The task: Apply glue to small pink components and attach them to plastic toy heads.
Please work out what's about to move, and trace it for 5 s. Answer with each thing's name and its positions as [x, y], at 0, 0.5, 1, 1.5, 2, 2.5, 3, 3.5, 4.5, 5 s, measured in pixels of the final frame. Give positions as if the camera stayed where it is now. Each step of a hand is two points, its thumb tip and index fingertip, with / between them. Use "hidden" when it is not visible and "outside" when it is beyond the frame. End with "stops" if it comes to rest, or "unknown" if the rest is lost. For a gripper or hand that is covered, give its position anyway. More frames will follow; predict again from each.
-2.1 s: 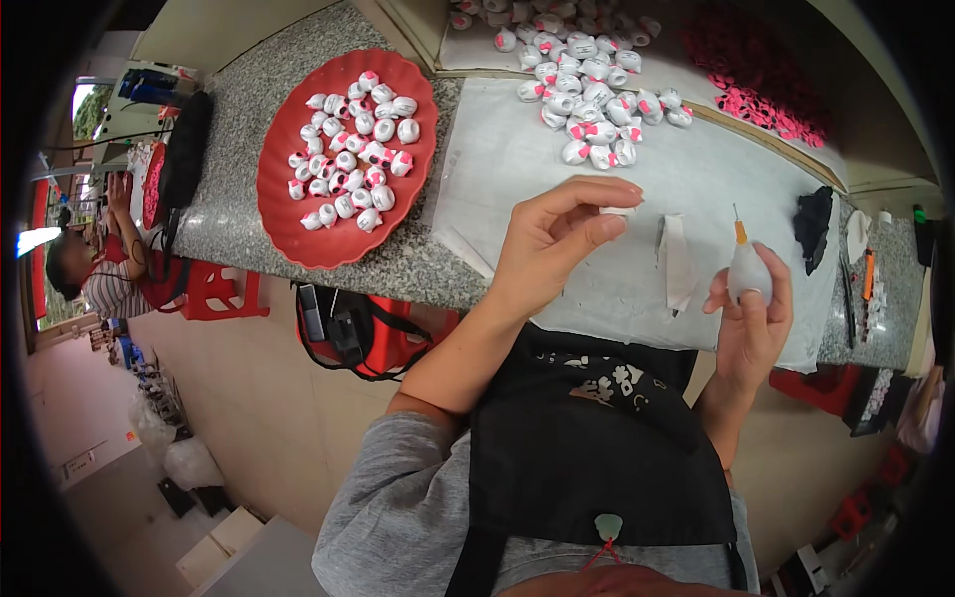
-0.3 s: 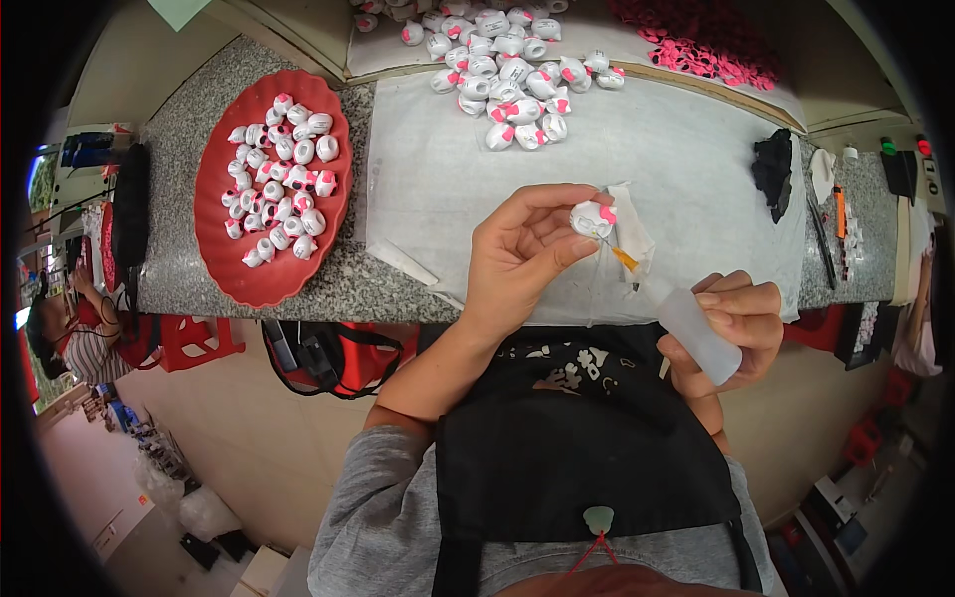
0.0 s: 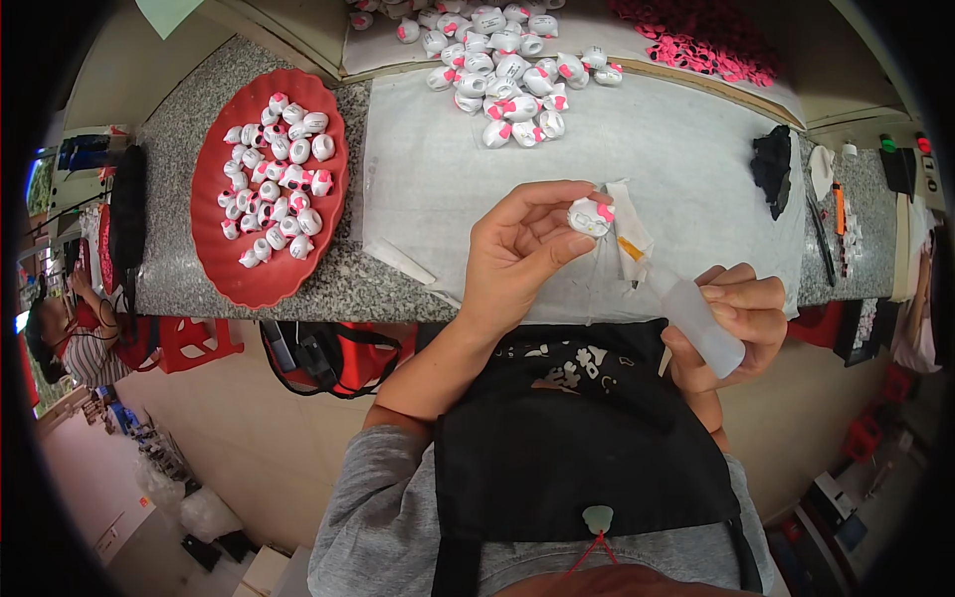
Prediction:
glue bottle with orange needle tip: [697, 322] [692, 324] [692, 309] [711, 69] [669, 43] [713, 207] [671, 238] [649, 248] [659, 254] [651, 249]
white toy head with pink bow: [591, 216] [593, 225] [587, 216] [542, 181] [540, 180] [554, 190] [587, 222] [594, 236] [601, 245] [591, 243]
small pink toy sunglasses: hidden hidden hidden hidden hidden [637, 200] [592, 231] [594, 250] [600, 259] hidden
left hand: [590, 244]/[587, 189] [597, 250]/[595, 199] [583, 241]/[586, 195] [543, 205]/[528, 151] [545, 208]/[529, 152] [558, 217]/[544, 168] [580, 242]/[586, 201] [578, 256]/[584, 212] [583, 265]/[589, 226] [579, 262]/[578, 228]
right hand: [653, 333]/[718, 314] [645, 339]/[715, 316] [647, 318]/[714, 298] [679, 76]/[685, 63] [658, 48]/[676, 37] [655, 203]/[660, 194] [612, 238]/[625, 229] [590, 263]/[597, 206] [611, 266]/[603, 220] [600, 265]/[597, 225]

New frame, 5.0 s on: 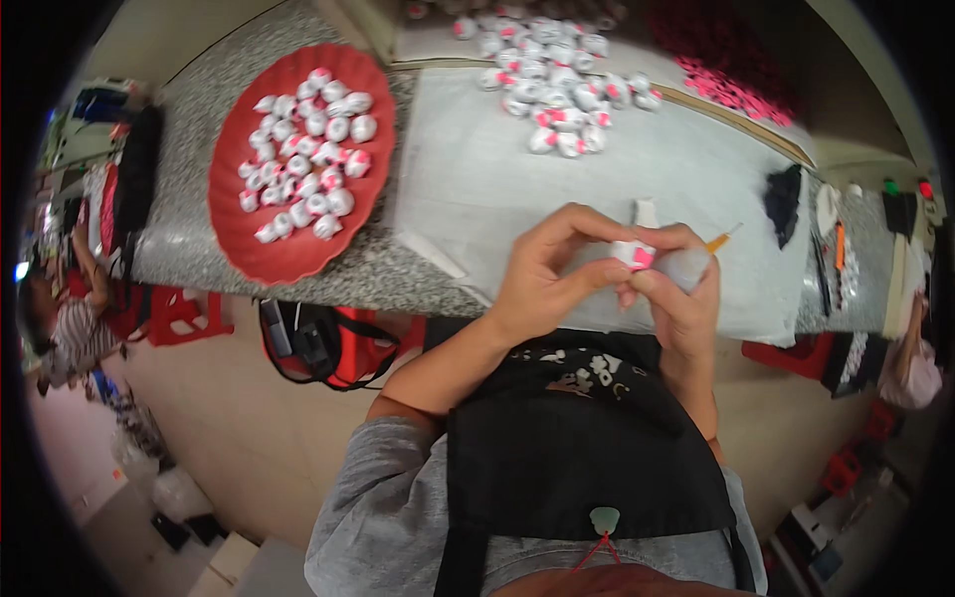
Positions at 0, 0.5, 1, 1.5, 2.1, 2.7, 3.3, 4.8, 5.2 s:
glue bottle with orange needle tip: [685, 266] [668, 260] [704, 252] [772, 270] [720, 330] [720, 331] [717, 330] [729, 97] [753, 122]
white toy head with pink bow: [633, 254] [570, 226] hidden hidden hidden hidden hidden hidden hidden
white toy head with pink bow: [543, 140] [543, 140] [548, 139] [621, 205] [626, 219] [624, 222] [628, 225] [608, 185] [636, 195]
left hand: [621, 270]/[624, 238] [562, 237]/[559, 212] [543, 158]/[553, 131] [622, 226]/[628, 189] [626, 247]/[618, 184] [623, 246]/[616, 190] [628, 256]/[624, 196] [613, 207]/[606, 164] [639, 223]/[637, 170]
right hand: [639, 275]/[638, 238] [627, 264]/[626, 207] [701, 268]/[707, 224] [771, 284]/[779, 259] [670, 334]/[740, 321] [675, 340]/[739, 319] [671, 339]/[736, 319] [729, 97]/[732, 78] [724, 124]/[725, 116]

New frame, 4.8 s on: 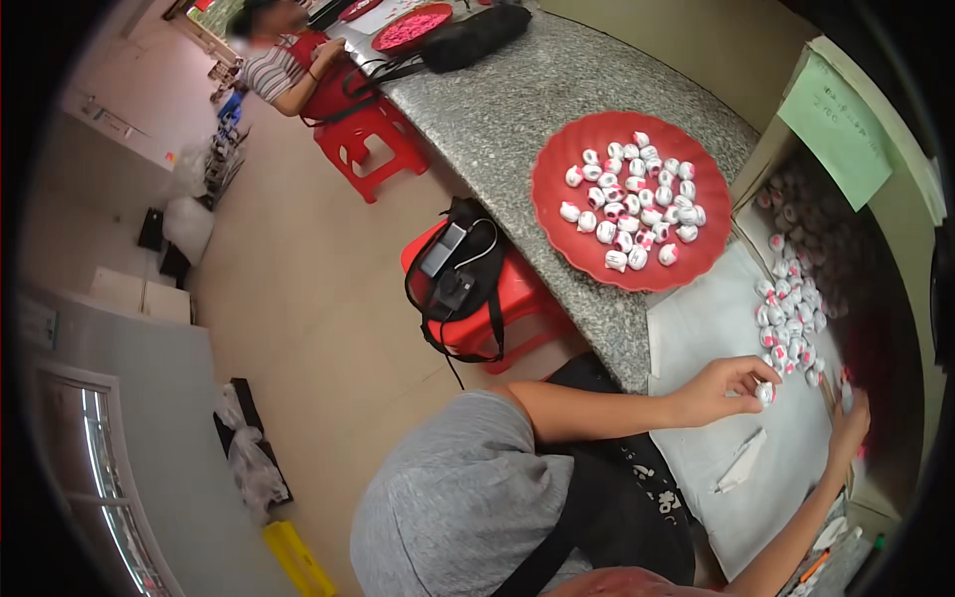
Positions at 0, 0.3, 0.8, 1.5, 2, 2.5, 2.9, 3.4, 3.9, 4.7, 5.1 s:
glue bottle with orange needle tip: [846, 397] [849, 420] [789, 473] [773, 477] [765, 471] [766, 472] [768, 474] [772, 463] [777, 477] [753, 477] [780, 487]
white toy head with pink bow: [766, 393] [779, 409] [765, 439] [754, 438] [752, 446] [755, 444] [754, 450] [751, 421] [749, 420] [749, 422] [718, 300]
small white wiping cloth: [742, 461] [742, 461] [742, 461] [742, 461] [742, 461] [742, 461] [742, 461] [742, 461] [755, 442] [747, 437] [768, 452]
left hand: [757, 406]/[774, 381] [768, 425]/[789, 396] [750, 450]/[775, 424] [742, 445]/[766, 429] [739, 449]/[761, 436] [744, 447]/[764, 433] [741, 456]/[761, 440] [744, 429]/[754, 413] [739, 431]/[753, 407] [742, 431]/[758, 411] [709, 299]/[725, 280]
right hand: [846, 397]/[858, 385] [834, 410]/[839, 405] [770, 453]/[777, 453] [752, 454]/[761, 452] [742, 455]/[763, 434] [745, 456]/[762, 439] [743, 459]/[759, 439] [756, 451]/[774, 431] [756, 453]/[766, 450] [747, 451]/[760, 445] [772, 469]/[789, 459]

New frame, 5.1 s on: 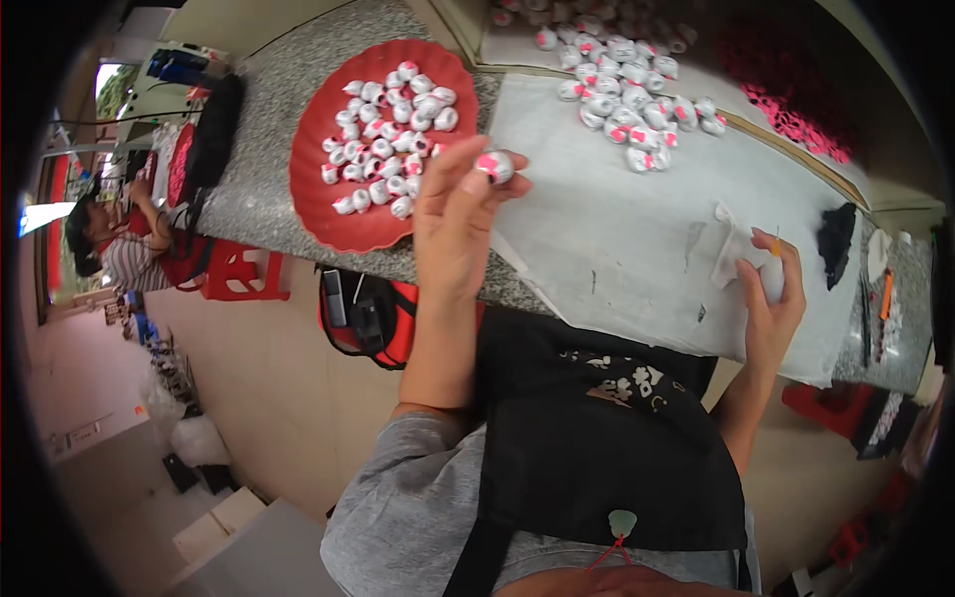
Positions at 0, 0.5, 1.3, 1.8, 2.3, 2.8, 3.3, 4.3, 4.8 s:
glue bottle with orange needle tip: [771, 276] [765, 283] hidden hidden [804, 318] [755, 294] [751, 344] [747, 351] [742, 356]
white toy head with pink bow: hidden hidden hidden [622, 157] [646, 217] [649, 225] [661, 237] [667, 246] [670, 247]
left hand: [479, 178]/[485, 142] [476, 178]/[473, 150] [625, 149]/[643, 132] [628, 174]/[632, 150] [645, 235]/[649, 182] [646, 248]/[652, 204] [656, 260]/[654, 210] [661, 269]/[663, 218] [665, 271]/[665, 220]
right hand: [747, 263]/[758, 239] [737, 275]/[747, 251] [855, 457]/[891, 400] [847, 477]/[898, 422] [810, 338]/[815, 272] [748, 306]/[768, 267] [707, 358]/[778, 339] [704, 356]/[771, 348] [698, 362]/[764, 351]

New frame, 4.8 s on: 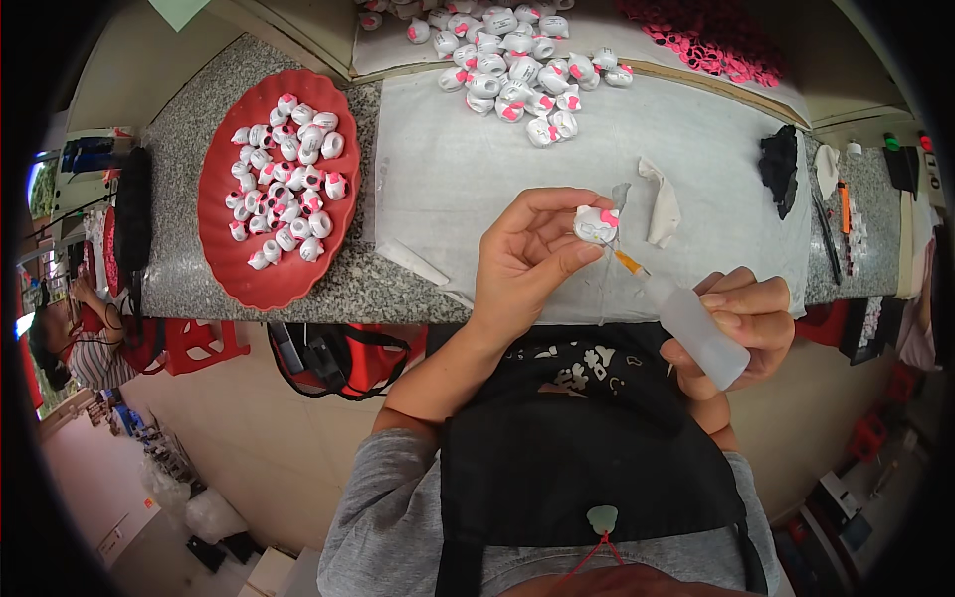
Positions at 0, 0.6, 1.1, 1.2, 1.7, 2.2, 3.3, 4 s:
glue bottle with orange needle tip: [700, 333] [710, 330] [695, 335] [700, 330] [728, 150] [696, 42] [664, 245] [652, 246]
white toy head with pink bow: [597, 224] [599, 226] [599, 231] [599, 229] [522, 183] [535, 185] [593, 224] [598, 240]
left hand: [596, 251]/[585, 196] [600, 253]/[592, 201] [603, 257]/[601, 209] [602, 254]/[601, 206] [535, 211]/[510, 163] [544, 211]/[523, 165] [585, 246]/[599, 209] [582, 261]/[589, 223]
right hand: [651, 348]/[725, 323] [664, 343]/[734, 321] [653, 347]/[720, 324] [652, 343]/[721, 320] [709, 162]/[718, 123] [677, 48]/[690, 37] [626, 242]/[629, 230] [598, 261]/[602, 218]

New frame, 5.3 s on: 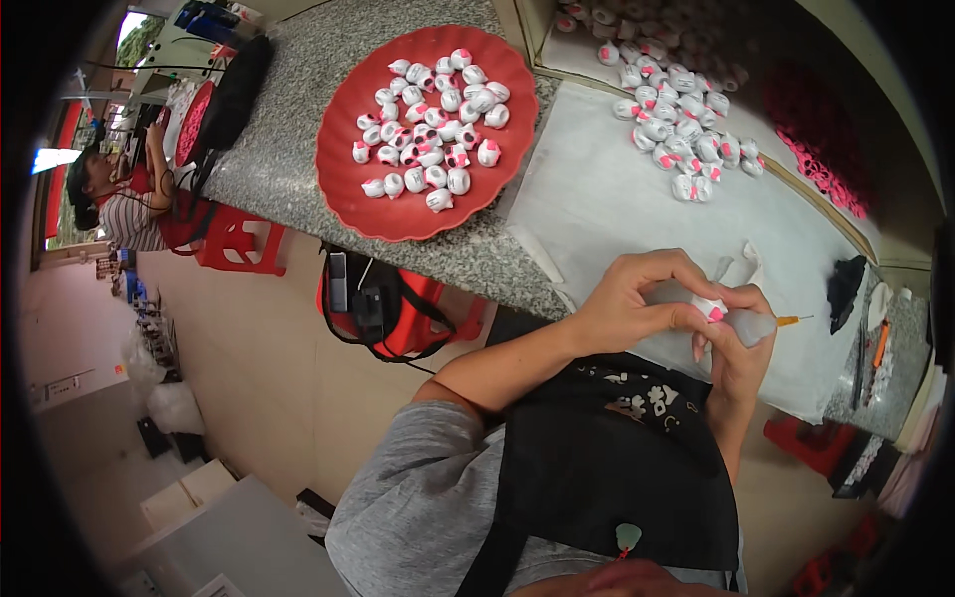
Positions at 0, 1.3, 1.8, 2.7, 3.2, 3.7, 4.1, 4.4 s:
glue bottle with orange needle tip: [751, 325] [810, 334] [770, 376] [765, 384] [761, 386] [759, 384] [776, 368] [807, 257]
white toy head with pink bow: hidden [709, 241] [703, 257] [707, 264] [707, 266] [710, 277] [704, 261] [678, 221]
left hand: [695, 319]/[708, 293] [701, 249]/[712, 215] [689, 268]/[700, 226] [693, 278]/[707, 234] [694, 282]/[707, 237] [696, 296]/[713, 253] [694, 283]/[709, 241] [670, 241]/[674, 193]
right hand: [707, 319]/[713, 288] [798, 348]/[819, 324] [726, 384]/[790, 372] [732, 388]/[785, 385] [729, 391]/[781, 386] [725, 387]/[777, 383] [747, 370]/[795, 365] [795, 257]/[813, 246]

